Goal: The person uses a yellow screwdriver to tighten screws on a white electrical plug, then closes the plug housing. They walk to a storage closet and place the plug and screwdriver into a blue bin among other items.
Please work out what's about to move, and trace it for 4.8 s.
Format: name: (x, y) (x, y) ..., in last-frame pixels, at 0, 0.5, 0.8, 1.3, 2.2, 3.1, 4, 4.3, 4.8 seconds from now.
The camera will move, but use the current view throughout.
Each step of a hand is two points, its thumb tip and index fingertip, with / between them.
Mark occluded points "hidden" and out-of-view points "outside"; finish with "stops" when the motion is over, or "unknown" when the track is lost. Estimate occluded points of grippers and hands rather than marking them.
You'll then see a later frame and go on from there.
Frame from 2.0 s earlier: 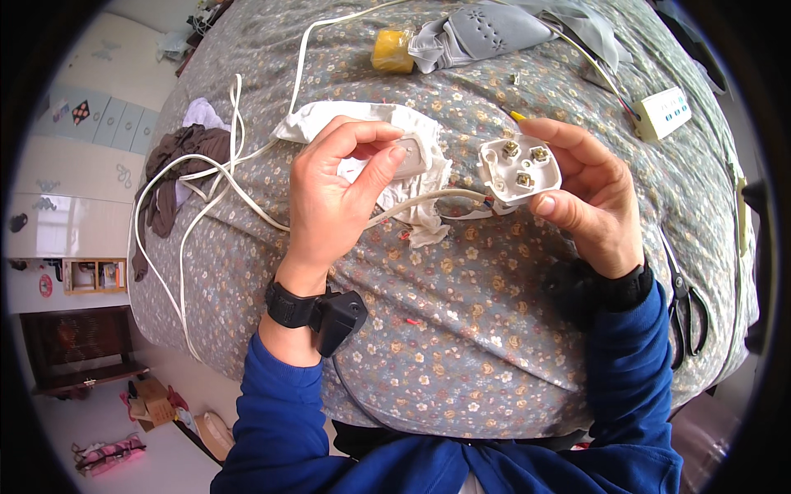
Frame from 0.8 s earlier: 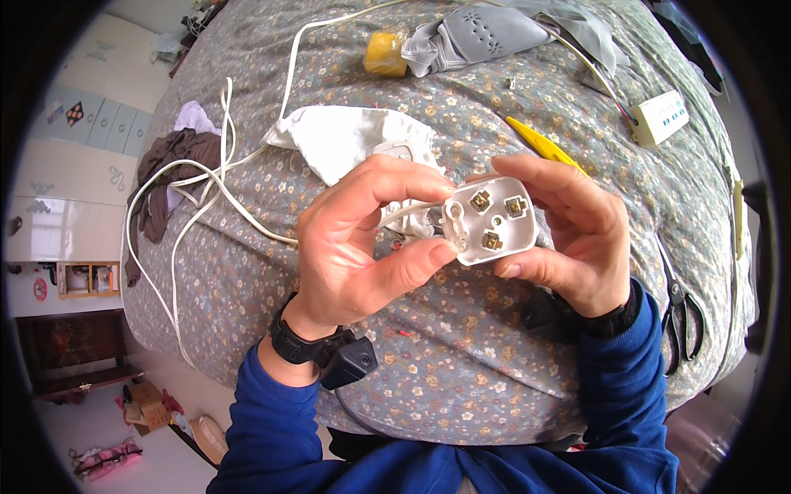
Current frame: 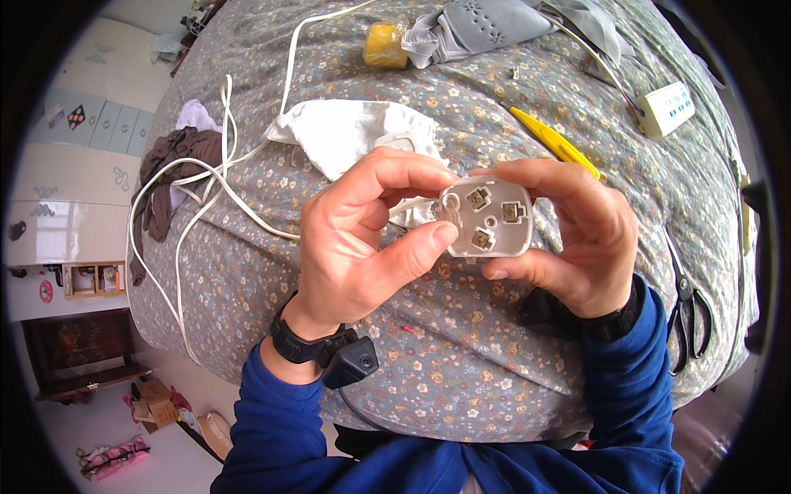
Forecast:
white plug base with metal prongs: (486, 216) (484, 219) (482, 225) (482, 225) (503, 204) (504, 191) (489, 221) (471, 226) (467, 228)
white plug cover: (395, 144) (395, 144) (395, 144) (395, 144) hidden (393, 145) (445, 213) (436, 196) (427, 200)
left hand: (446, 229)/(449, 179) (443, 224)/(448, 185) (433, 220)/(440, 191) (438, 226)/(442, 190) (390, 179)/(398, 137) (416, 173)/(385, 112) (466, 285)/(417, 152) (426, 261)/(403, 135) (429, 268)/(405, 150)
right hand: (489, 280)/(502, 170) (491, 281)/(501, 175) (489, 288)/(497, 182) (489, 287)/(496, 183) (511, 266)/(509, 154) (508, 249)/(510, 147) (474, 289)/(480, 176) (469, 294)/(478, 182) (463, 288)/(474, 181)

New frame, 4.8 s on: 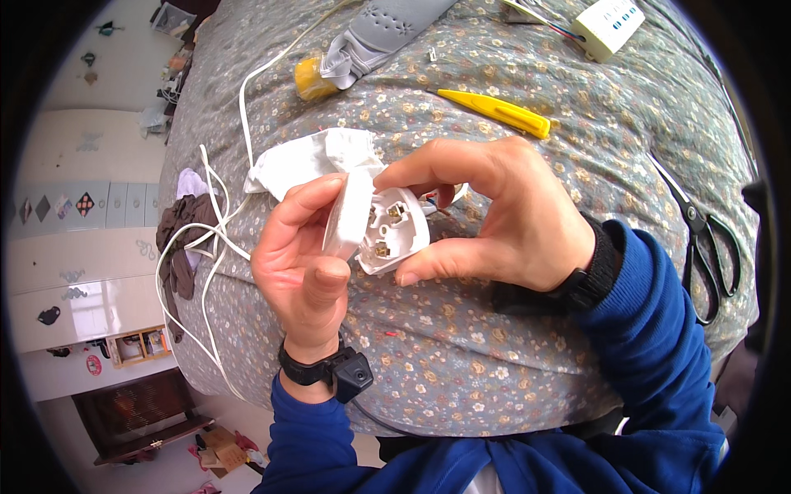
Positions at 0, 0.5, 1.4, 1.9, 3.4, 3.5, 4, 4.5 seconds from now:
white plug base with metal prongs: (393, 228) (407, 221) (410, 232) (395, 222) (333, 160) (340, 161) (349, 166) (353, 169)
white plug cover: (349, 215) (370, 221) (390, 217) (377, 211) hidden hidden hidden hidden
yellow screwdriver: (497, 111) (497, 111) (497, 111) (497, 111) (460, 118) (446, 150) (420, 180) (416, 181)
left hand: (334, 279)/(329, 175) (381, 283)/(343, 181) (407, 249)/(383, 185) (405, 251)/(373, 180) (307, 173)/(331, 145) (314, 175)/(334, 143) (324, 177)/(337, 143) (329, 175)/(342, 145)
right hand: (406, 287)/(390, 182) (401, 280)/(389, 181) (416, 282)/(381, 166) (418, 228)/(406, 192) (482, 134)/(481, 105) (467, 163)/(463, 126) (446, 197)/(429, 159) (445, 193)/(420, 161)

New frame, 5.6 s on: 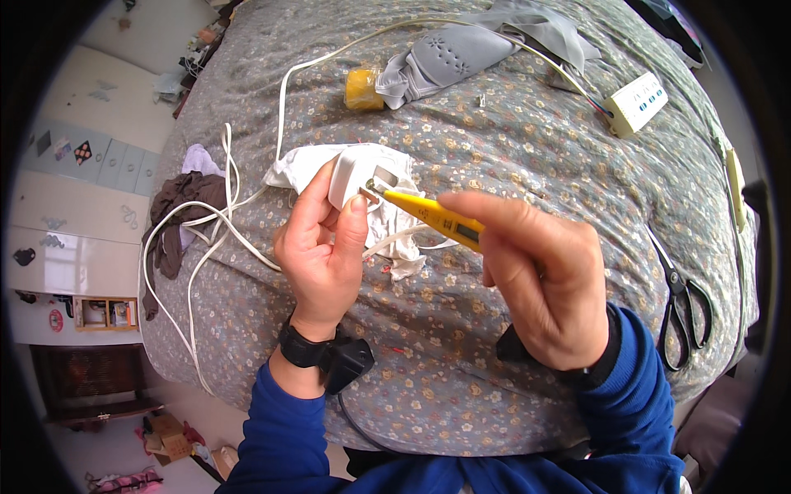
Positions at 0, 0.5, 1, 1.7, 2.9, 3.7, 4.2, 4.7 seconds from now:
white plug base with metal prongs: (365, 179) (352, 187) (353, 190) (367, 194) (399, 193) (410, 162) (371, 153) (358, 164)
white plug cover: (344, 177) (331, 185) (331, 190) (348, 194) (386, 187) (396, 160) (358, 151) (340, 164)
yellow screwdriver: (435, 217) (424, 232) (429, 229) (451, 236) (466, 238) (461, 198) (405, 175) (399, 189)
left hand: (354, 200)/(337, 158) (344, 210)/(324, 159) (347, 214)/(318, 164) (365, 217)/(330, 169) (392, 213)/(368, 166) (412, 189)/(384, 147) (374, 172)/(348, 135) (356, 183)/(331, 147)
right hand: (491, 236)/(456, 200) (471, 276)/(460, 224) (461, 263)/(449, 213) (456, 259)/(471, 241) (470, 201)/(468, 211) (475, 212)/(489, 206) (437, 184)/(450, 164) (425, 205)/(435, 195)

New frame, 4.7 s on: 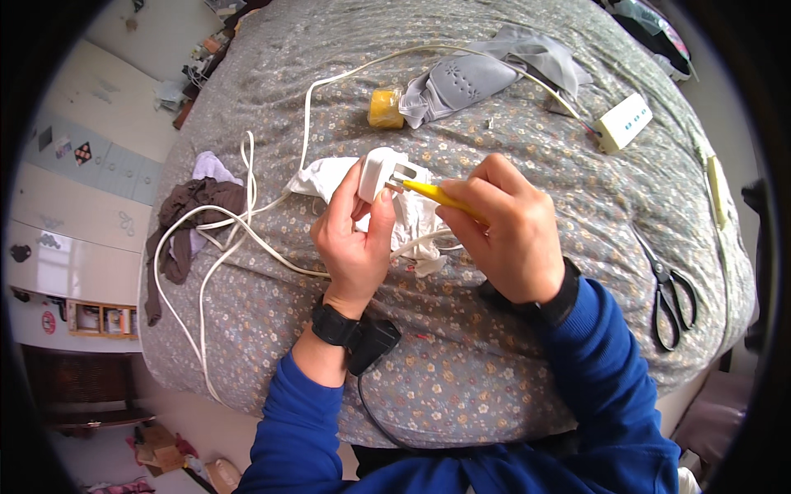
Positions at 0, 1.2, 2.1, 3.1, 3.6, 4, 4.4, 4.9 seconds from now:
white plug base with metal prongs: (387, 175) (383, 185) (381, 185) (376, 181) (378, 181) (379, 183) (374, 180) (370, 177)
white plug cover: (371, 174) (367, 183) (365, 183) (356, 176) (356, 178) (359, 179) (354, 176) (347, 172)
yellow screwdriver: (436, 195) (434, 210) (435, 219) (423, 193) (426, 194) (422, 200) (447, 218) (440, 220)
left hand: (385, 192)/(362, 159) (383, 202)/(358, 167) (381, 202)/(356, 164) (367, 192)/(356, 160) (371, 194)/(356, 162) (374, 198)/(353, 164) (372, 201)/(343, 160) (359, 192)/(346, 158)
right hand: (449, 212)/(458, 203) (453, 223)/(455, 211) (450, 218)/(445, 236) (468, 223)/(449, 200) (463, 222)/(446, 202) (451, 225)/(441, 202) (463, 201)/(432, 203) (451, 238)/(455, 212)

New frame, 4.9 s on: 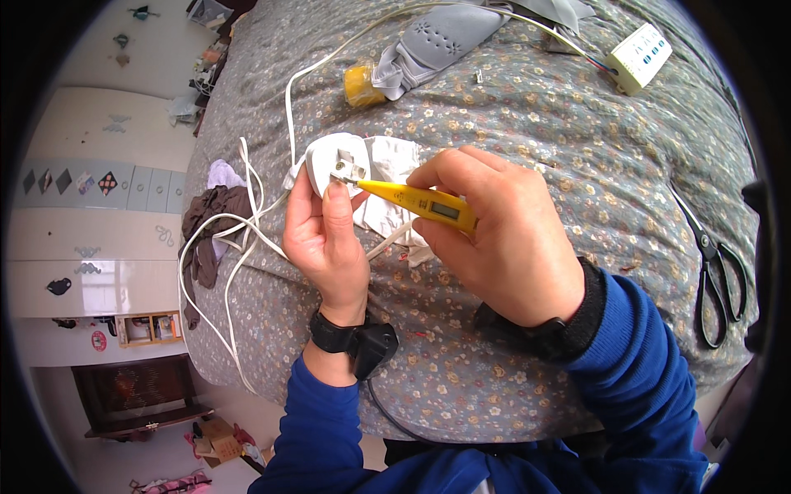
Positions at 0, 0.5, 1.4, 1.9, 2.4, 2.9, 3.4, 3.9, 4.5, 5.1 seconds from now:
white plug base with metal prongs: (342, 165) (345, 167) (350, 169) (341, 169) (343, 165) (347, 166) (359, 167) (367, 168) (352, 164) (342, 165)
white plug cover: (316, 165) (318, 167) (328, 171) (318, 171) (317, 166) (321, 165) (333, 166) (341, 166) (325, 159) (316, 161)
yellow screwdriver: (418, 203) (406, 191) (387, 183) (421, 195) (414, 197) (429, 185) (403, 180) (411, 181) (446, 147) (499, 124)
left hand: (330, 184)/(316, 150) (332, 183)/(316, 151) (350, 191)/(324, 155) (345, 193)/(313, 154) (346, 189)/(318, 152) (335, 184)/(323, 149) (348, 185)/(333, 150) (359, 186)/(341, 150) (330, 181)/(332, 151) (321, 186)/(326, 157)
right hand: (435, 222)/(433, 191) (446, 206)/(421, 178) (442, 219)/(413, 189) (421, 205)/(409, 183) (430, 195)/(407, 210) (452, 193)/(434, 174) (462, 194)/(429, 175) (455, 194)/(434, 176) (470, 149)/(452, 140) (510, 132)/(498, 113)

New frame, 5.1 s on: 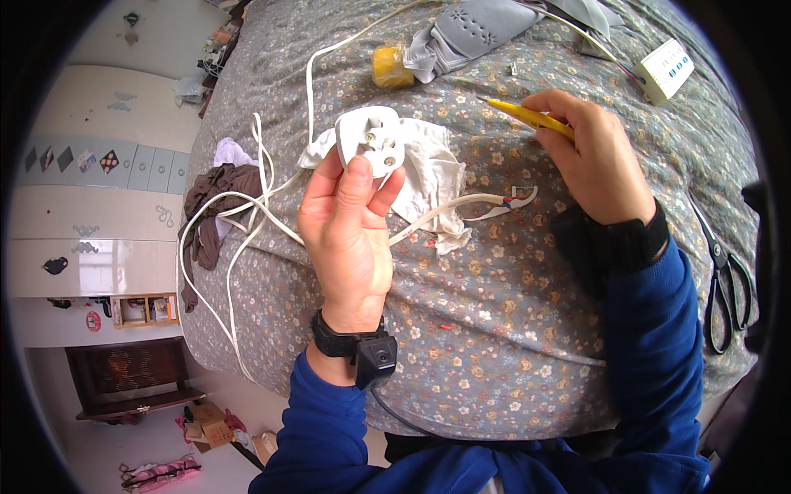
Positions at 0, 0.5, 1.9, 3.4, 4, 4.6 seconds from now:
white plug base with metal prongs: (373, 142) (367, 144) (315, 140) (362, 149) (390, 160) (402, 165)
white plug cover: (345, 136) (342, 131) hidden (330, 144) (356, 153) (367, 157)
small metal screw: hidden hidden hidden (488, 176) (440, 202) (421, 218)
left hand: (349, 162)/(354, 133) (336, 162)/(354, 133) (290, 154)/(315, 128) (321, 159)/(357, 126) (347, 170)/(377, 135) (356, 179)/(390, 134)
right hand: (543, 126)/(532, 106) (538, 134)/(535, 103) (590, 111)/(578, 100) (490, 182)/(476, 170) (453, 221)/(449, 206) (436, 215)/(425, 207)

